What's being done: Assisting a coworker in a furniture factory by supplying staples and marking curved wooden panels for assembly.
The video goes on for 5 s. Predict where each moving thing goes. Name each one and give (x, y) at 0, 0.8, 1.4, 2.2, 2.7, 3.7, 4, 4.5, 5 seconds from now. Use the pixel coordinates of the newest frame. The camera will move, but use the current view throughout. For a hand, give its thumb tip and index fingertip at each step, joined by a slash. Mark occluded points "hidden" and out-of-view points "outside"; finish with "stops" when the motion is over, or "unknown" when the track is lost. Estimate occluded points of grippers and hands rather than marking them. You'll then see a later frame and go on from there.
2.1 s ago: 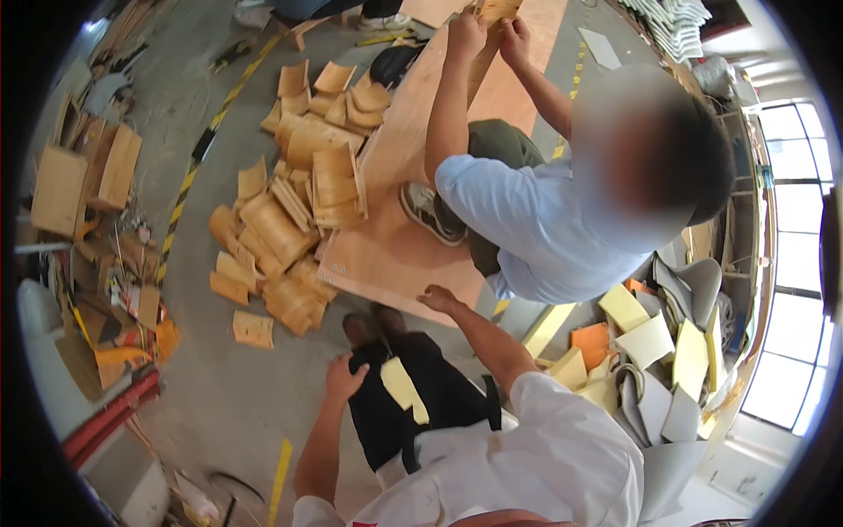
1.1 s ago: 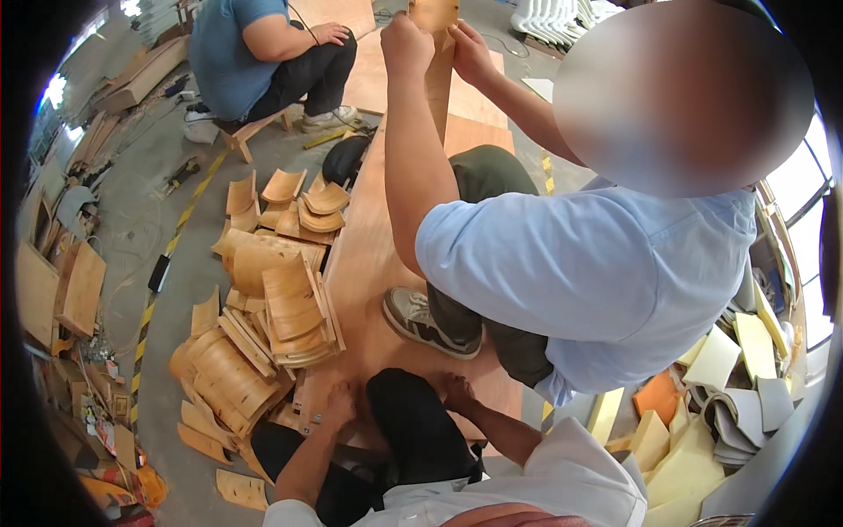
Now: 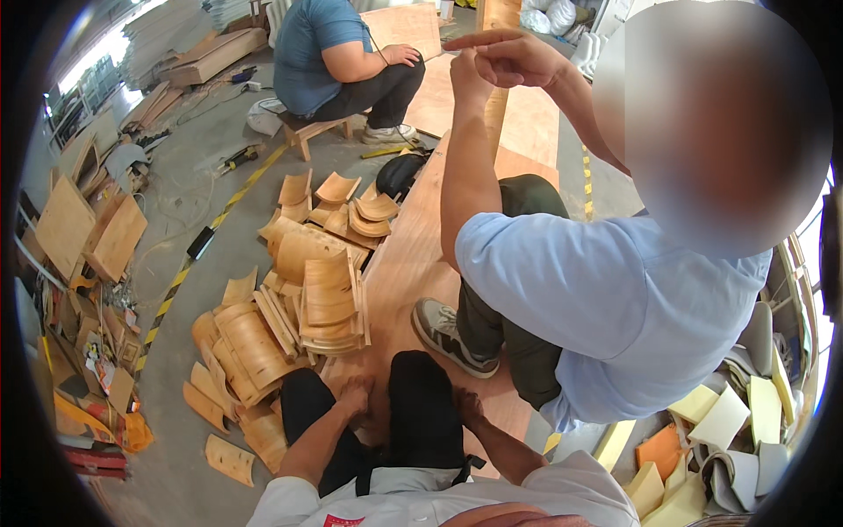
yellow and black pneumatic staple gun: (241, 158) (241, 158) (241, 158) (241, 158) (241, 158) (241, 158) (241, 158) (246, 158) (274, 122)
left hand: (366, 403)/(373, 380) (384, 413)/(385, 376) (383, 408)/(384, 379) (337, 372)/(327, 346) (221, 522)/(226, 472) (216, 193)/(216, 191) (242, 176)/(239, 175) (243, 179)/(240, 174) (258, 141)/(274, 133)
right hand: (452, 395)/(460, 395) (464, 389)/(466, 384) (467, 384)/(468, 381) (483, 312)/(489, 307) (396, 420)/(404, 413) (328, 298)/(355, 294) (337, 291)/(358, 285) (332, 290)/(350, 277) (316, 280)/(337, 275)

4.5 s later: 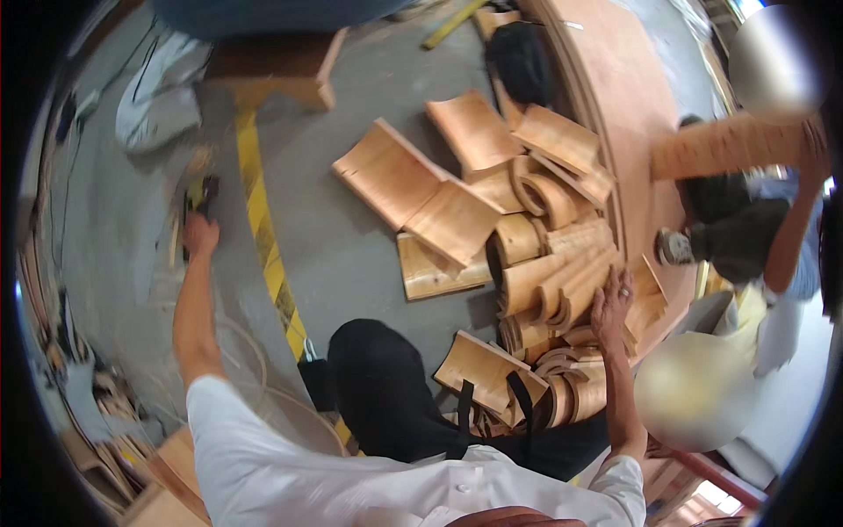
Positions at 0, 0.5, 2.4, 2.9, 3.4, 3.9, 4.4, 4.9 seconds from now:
yellow and black pneumatic staple gun: (200, 199) (398, 128) hidden hidden (807, 139) stops
left hand: (210, 221)/(195, 217) (452, 237)/(436, 152) (584, 507)/(530, 523) (549, 428)/(531, 424) (505, 448)/(498, 450) (543, 396)/(505, 428) (543, 389)/(505, 422) (550, 390)/(510, 422)
right hand: (599, 291)/(614, 268) (576, 293)/(591, 270) (659, 281)/(667, 262) (665, 280)/(670, 260) (657, 282)/(669, 259) (654, 287)/(664, 264) stops

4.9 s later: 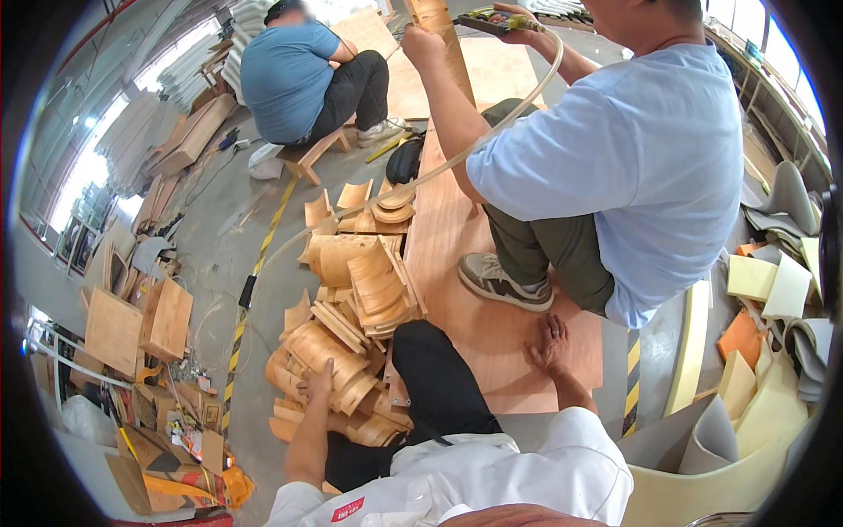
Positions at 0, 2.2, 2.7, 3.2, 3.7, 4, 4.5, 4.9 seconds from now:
right hand: (529, 346)/(544, 319) (530, 343)/(546, 319) (530, 345)/(545, 319) (533, 347)/(545, 320) (537, 344)/(551, 319) (537, 348)/(550, 324) (545, 357)/(531, 362) (559, 345)/(535, 351)

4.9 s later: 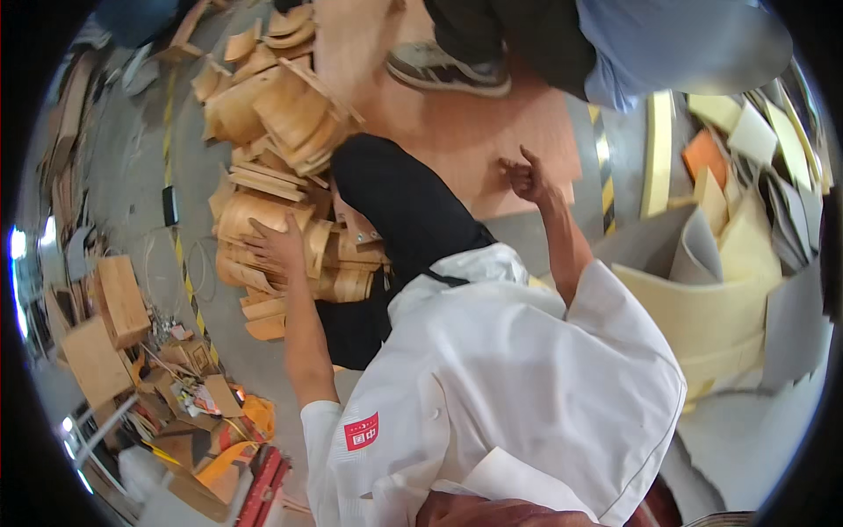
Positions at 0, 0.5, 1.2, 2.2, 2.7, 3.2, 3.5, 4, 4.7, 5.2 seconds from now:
left hand: (287, 216)/(246, 223) (296, 221)/(257, 230) (299, 220)/(259, 229) (288, 230)/(247, 238) (286, 231)/(244, 242) stops
right hand: (521, 145)/(496, 155) (522, 164)/(532, 163) (508, 170)/(519, 160) (511, 160)/(540, 153) stops

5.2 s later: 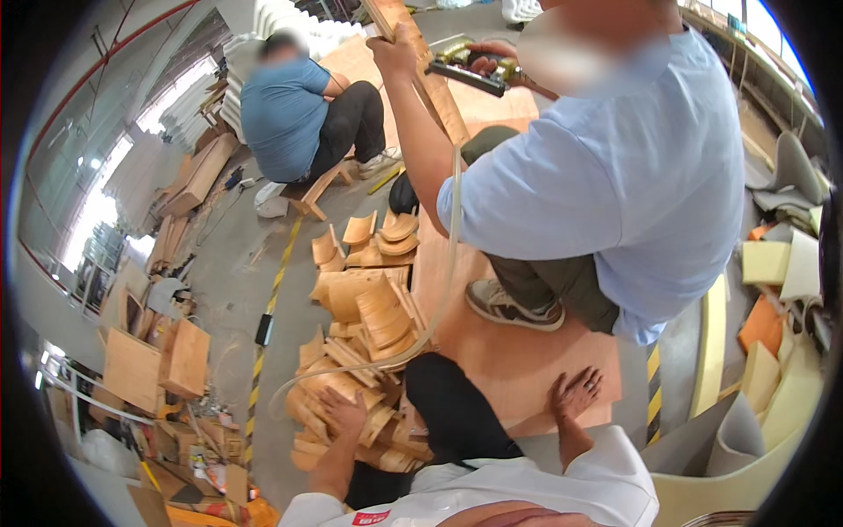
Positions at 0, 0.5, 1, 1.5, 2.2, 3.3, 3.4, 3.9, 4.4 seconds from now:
left hand: (358, 394)/(324, 388) (360, 388)/(326, 383) (370, 391)/(332, 385) (370, 392)/(335, 388) (378, 398)/(350, 406) (356, 401)/(328, 408) (362, 403)/(332, 409) (360, 397)/(331, 411) (354, 403)/(326, 413)
right hand: (565, 379)/(593, 371) (568, 365)/(598, 357) (574, 365)/(603, 358) (574, 363)/(604, 355) unknown

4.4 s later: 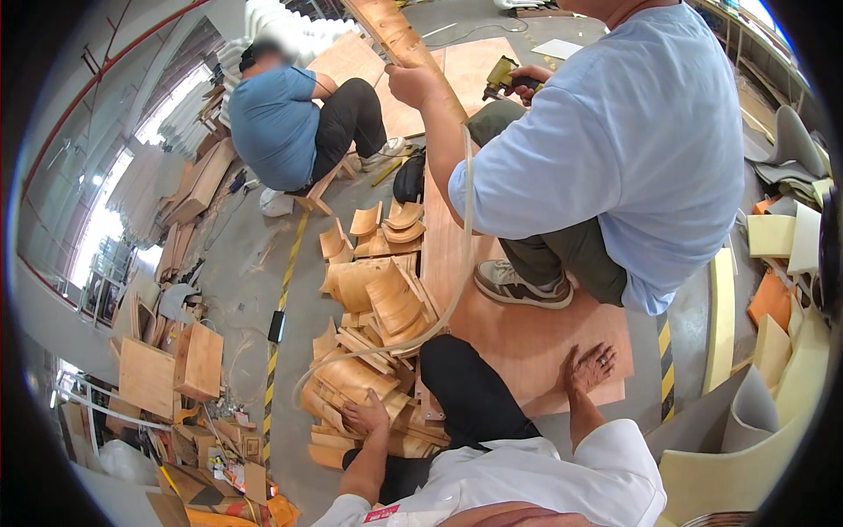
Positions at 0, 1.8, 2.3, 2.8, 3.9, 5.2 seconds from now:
left hand: (370, 390)/(342, 402) (395, 357)/(366, 367) unknown

